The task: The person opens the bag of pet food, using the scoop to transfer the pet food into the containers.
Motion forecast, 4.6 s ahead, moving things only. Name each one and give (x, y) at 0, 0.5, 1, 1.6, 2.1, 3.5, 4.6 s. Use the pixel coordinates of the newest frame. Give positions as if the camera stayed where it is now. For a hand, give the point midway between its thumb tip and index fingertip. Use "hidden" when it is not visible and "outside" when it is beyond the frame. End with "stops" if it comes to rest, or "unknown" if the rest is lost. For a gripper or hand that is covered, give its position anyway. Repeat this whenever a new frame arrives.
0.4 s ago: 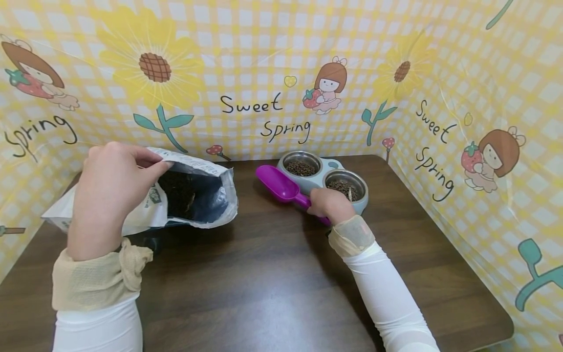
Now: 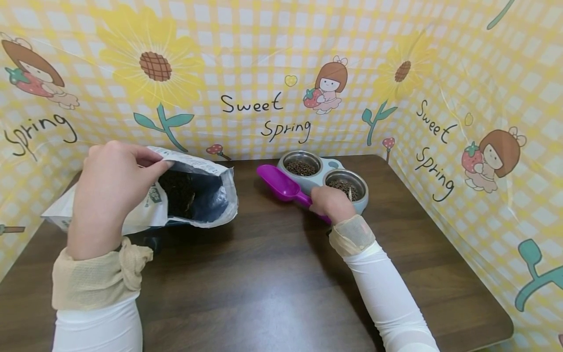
teal pet food bag: (158, 196) (158, 196) (158, 195) (158, 195) (158, 196) (153, 185) (156, 177)
left hand: (160, 162) (160, 162) (161, 162) (161, 162) (159, 162) (127, 156) (101, 136)
right hand: (306, 207) (306, 207) (288, 189) (233, 192) (224, 208) (203, 158) (220, 115)

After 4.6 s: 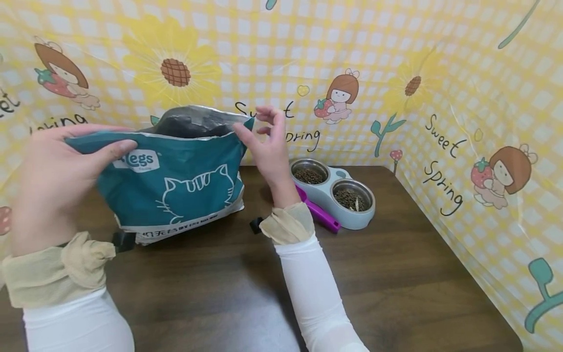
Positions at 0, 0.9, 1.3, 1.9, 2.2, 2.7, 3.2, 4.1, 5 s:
left hand: (124, 136) (112, 124) (106, 127) (107, 122) (133, 122) (166, 122) (166, 126) (181, 127) (169, 129)
right hand: (236, 120) (232, 126) (231, 127) (232, 127) (227, 125) (199, 124) (205, 130) (192, 133) (190, 135)

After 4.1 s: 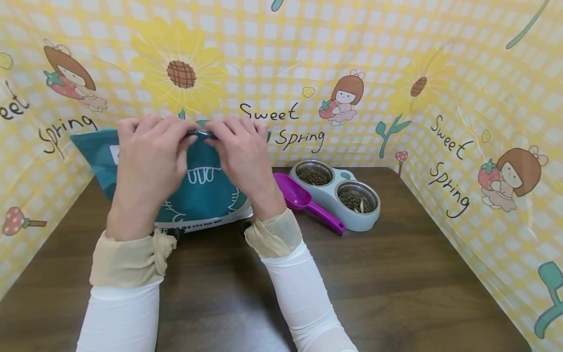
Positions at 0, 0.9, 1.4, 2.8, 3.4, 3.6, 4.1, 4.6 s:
left hand: (188, 129) (175, 131) (169, 128) (138, 126) (128, 127) (127, 127) (110, 122) (99, 129)

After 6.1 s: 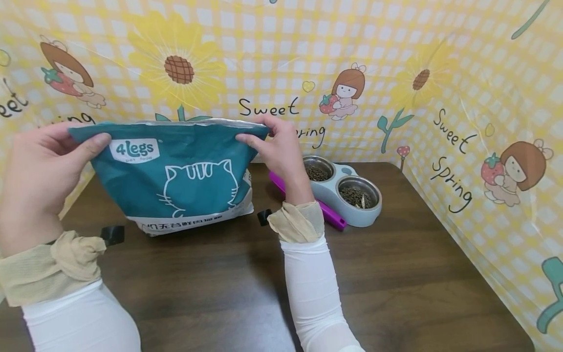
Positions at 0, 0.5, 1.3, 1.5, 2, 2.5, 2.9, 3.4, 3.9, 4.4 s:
teal pet food bag: (177, 175) (176, 175) (176, 172) (176, 173) (177, 171) (176, 156) (175, 147) (188, 138) (199, 136) (207, 135)
left hand: (101, 133) (96, 130) (94, 124) (110, 146) (107, 168) (109, 142) (107, 143) (120, 135) (138, 136) (148, 134)
right hand: (233, 131) (237, 130) (238, 129) (241, 139) (224, 157) (220, 167) (226, 147) (240, 141) (250, 140) (257, 140)

